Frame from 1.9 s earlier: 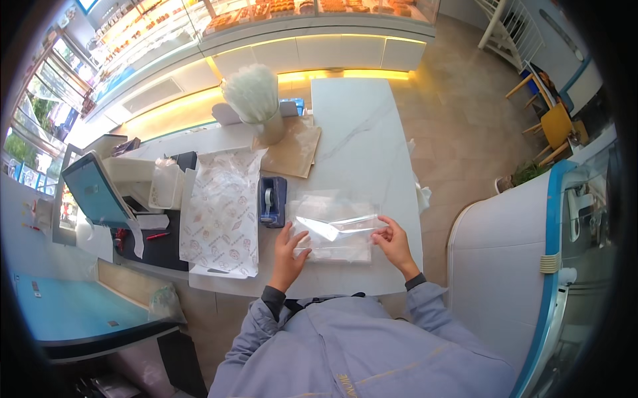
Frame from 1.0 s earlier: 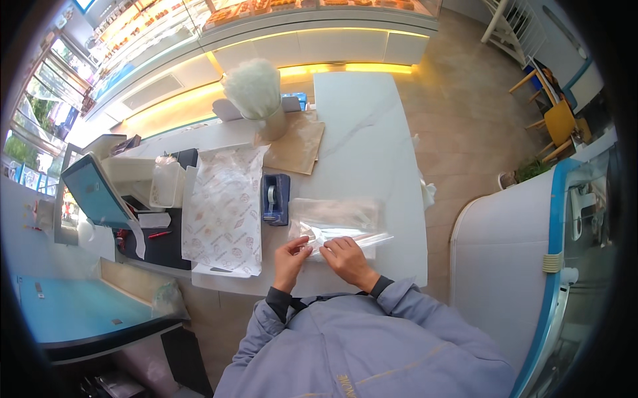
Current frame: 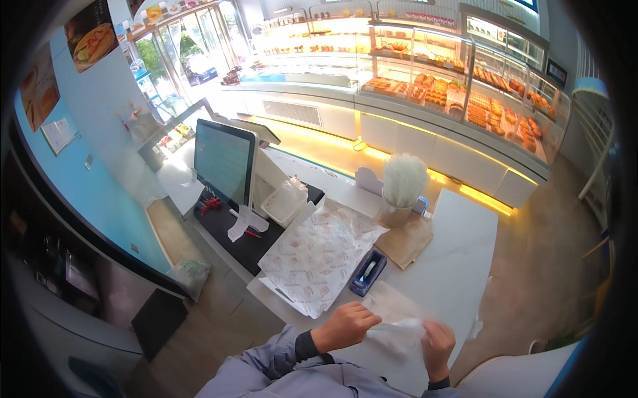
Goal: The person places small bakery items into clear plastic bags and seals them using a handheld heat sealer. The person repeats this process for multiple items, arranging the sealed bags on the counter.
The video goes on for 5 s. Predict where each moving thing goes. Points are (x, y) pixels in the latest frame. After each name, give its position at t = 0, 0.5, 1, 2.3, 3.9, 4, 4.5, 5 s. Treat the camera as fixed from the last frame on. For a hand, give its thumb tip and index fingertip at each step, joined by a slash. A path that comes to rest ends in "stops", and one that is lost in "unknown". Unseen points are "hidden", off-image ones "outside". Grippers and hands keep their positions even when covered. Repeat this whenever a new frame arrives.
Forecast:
clear plastic bag: (401, 326) (397, 318) (404, 332) (396, 325) (387, 330) (387, 330) (385, 328) (391, 323)
left hand: (364, 324)/(377, 321) (356, 311)/(365, 308) (397, 337)/(404, 331) (355, 330)/(357, 328) (356, 328)/(358, 323) (357, 329)/(361, 323) (365, 341)/(375, 334) (368, 333)/(380, 330)
right hand: (427, 334)/(427, 326) (431, 338)/(425, 331) (412, 336)/(410, 331) (424, 352)/(422, 347) (411, 344)/(416, 343) (411, 344)/(416, 342) (384, 345)/(386, 337) (387, 337)/(385, 331)

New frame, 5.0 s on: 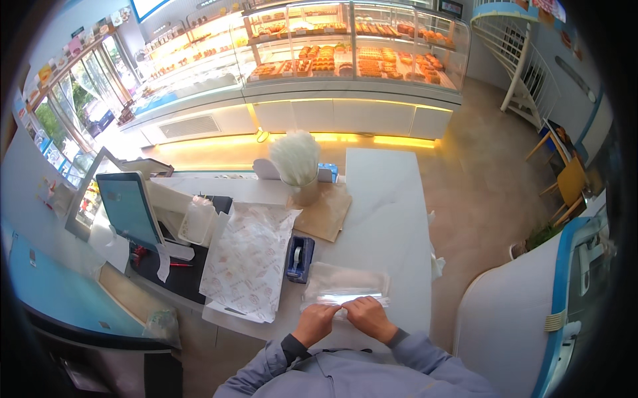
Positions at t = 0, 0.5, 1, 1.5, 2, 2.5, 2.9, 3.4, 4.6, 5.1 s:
clear plastic bag: (347, 298) (348, 303) (346, 307) (358, 308) (351, 296) (346, 308) (344, 306) (342, 308) (344, 304) (342, 318)
left hand: (329, 315)/(339, 308) (315, 321)/(329, 314) (319, 318)/(326, 312) (341, 320)/(351, 310) (315, 305)/(320, 297) (317, 318)/(321, 314) (309, 314)/(314, 308) (311, 308)/(312, 304) (339, 313)/(340, 308) (329, 326)/(336, 325)
right hand: (349, 311)/(344, 307) (373, 309)/(368, 306) (371, 312)/(367, 310) (373, 310)/(367, 311) (392, 296)/(385, 294) (376, 316)/(373, 311) (376, 313)/(372, 309) (376, 313)/(372, 306) (349, 312)/(351, 310) (353, 325)/(351, 322)

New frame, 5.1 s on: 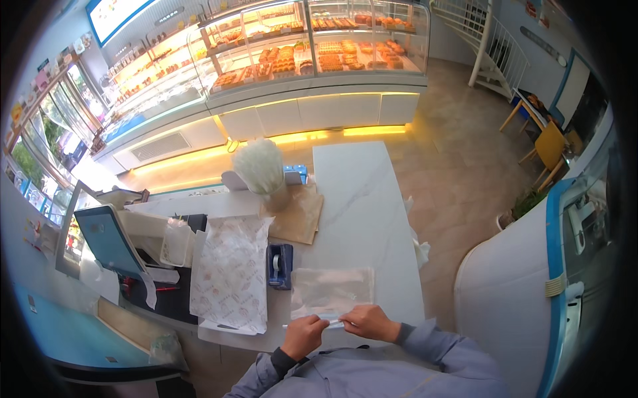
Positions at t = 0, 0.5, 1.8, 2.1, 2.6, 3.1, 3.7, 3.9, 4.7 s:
clear plastic bag: (333, 318) (338, 296) (339, 295) (339, 295) (336, 284) (337, 284) (347, 338) (353, 344) (352, 289)
left hand: (321, 328)/(327, 326) (327, 312)/(334, 302) (325, 300)/(324, 291) (327, 304)/(328, 298) (322, 291)/(325, 285) (325, 292)/(326, 287) (320, 349)/(327, 346) (322, 354)/(329, 350) (340, 315)/(348, 311)
right hand: (345, 324)/(343, 321) (362, 304)/(355, 298) (361, 296)/(357, 292) (356, 301)/(355, 296) (354, 287)/(352, 282) (351, 286)/(350, 283) (371, 334)/(364, 333) (373, 331)/(370, 329) (365, 255)/(352, 267)

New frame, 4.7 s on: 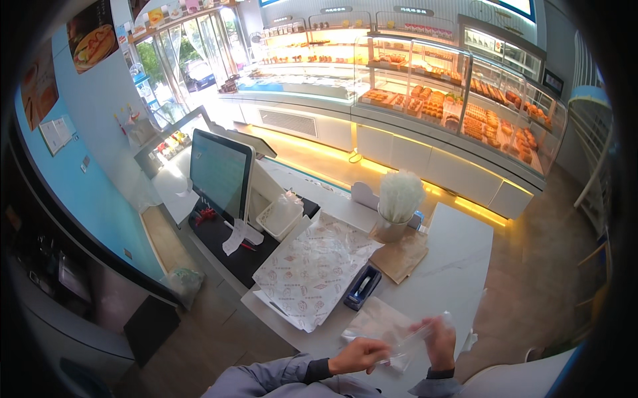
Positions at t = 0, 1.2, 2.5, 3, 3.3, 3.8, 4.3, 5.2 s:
clear plastic bag: (411, 338) (393, 232) (372, 231) (380, 222) (381, 212) hidden hidden hidden
clear plastic bag: hidden hidden hidden hidden hidden (384, 328) (383, 336) (410, 325)
left hand: (388, 354)/(394, 354) (387, 224)/(389, 223) (381, 229)/(379, 222) (380, 227)/(379, 223) (382, 226)/(381, 221) (378, 267)/(385, 262) (354, 351)/(363, 347) (380, 334)/(388, 328)
right hand: (439, 317)/(422, 320) (395, 225)/(392, 219) (383, 222)/(381, 217) (389, 224)/(390, 214) (387, 219)/(389, 215) (397, 286)/(403, 276) (381, 367)/(382, 359) (421, 348)/(426, 337)

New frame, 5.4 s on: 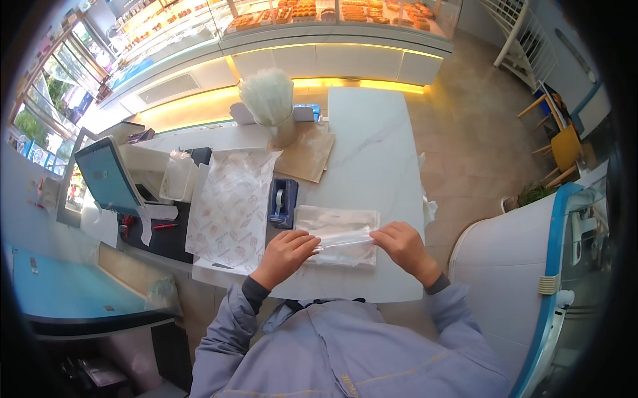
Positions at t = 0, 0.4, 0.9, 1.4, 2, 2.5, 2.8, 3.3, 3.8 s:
clear plastic bag: (344, 239) (332, 251) (326, 261) (329, 260) (322, 251) (331, 256) (327, 249) (341, 228) (336, 254)
left hand: (316, 251)/(319, 241) (320, 258)/(319, 254) (321, 267)/(320, 262) (306, 269)/(304, 268) (305, 268)/(308, 266) (322, 262)/(325, 257) (300, 255)/(306, 250) (305, 239)/(312, 229) (304, 263)/(307, 256)
right hand: (376, 244)/(375, 236) (345, 260)/(342, 249) (328, 262)/(330, 260) (351, 254)/(349, 253) (345, 258)/(339, 242) (336, 264)/(341, 265) (348, 262)/(352, 263) (368, 239)/(365, 232) (365, 261)/(365, 256)

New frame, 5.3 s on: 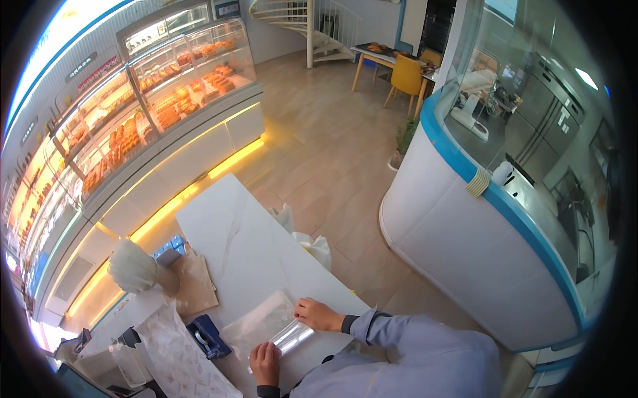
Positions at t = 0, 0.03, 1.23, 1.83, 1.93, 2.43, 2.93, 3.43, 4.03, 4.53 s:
clear plastic bag: (286, 333) (285, 333) (288, 335) (282, 329) (282, 329) (278, 333) (275, 334) (283, 324) (275, 320) (271, 322)
left hand: (275, 351)/(272, 345) (275, 351)/(272, 345) (276, 347)/(274, 345) (268, 340)/(258, 340) (269, 341)/(257, 339) (276, 342)/(272, 335) (273, 337)/(272, 335) (271, 338)/(271, 335) (256, 333)/(254, 330) (264, 335)/(261, 328)
right hand: (296, 320)/(297, 316) (296, 320)/(296, 316) (307, 322)/(308, 320) (299, 315)/(299, 308) (300, 315)/(298, 308) (290, 332)/(282, 325) (281, 332)/(282, 329) (302, 313)/(299, 311) (296, 306)/(292, 302) (288, 316)/(284, 312)

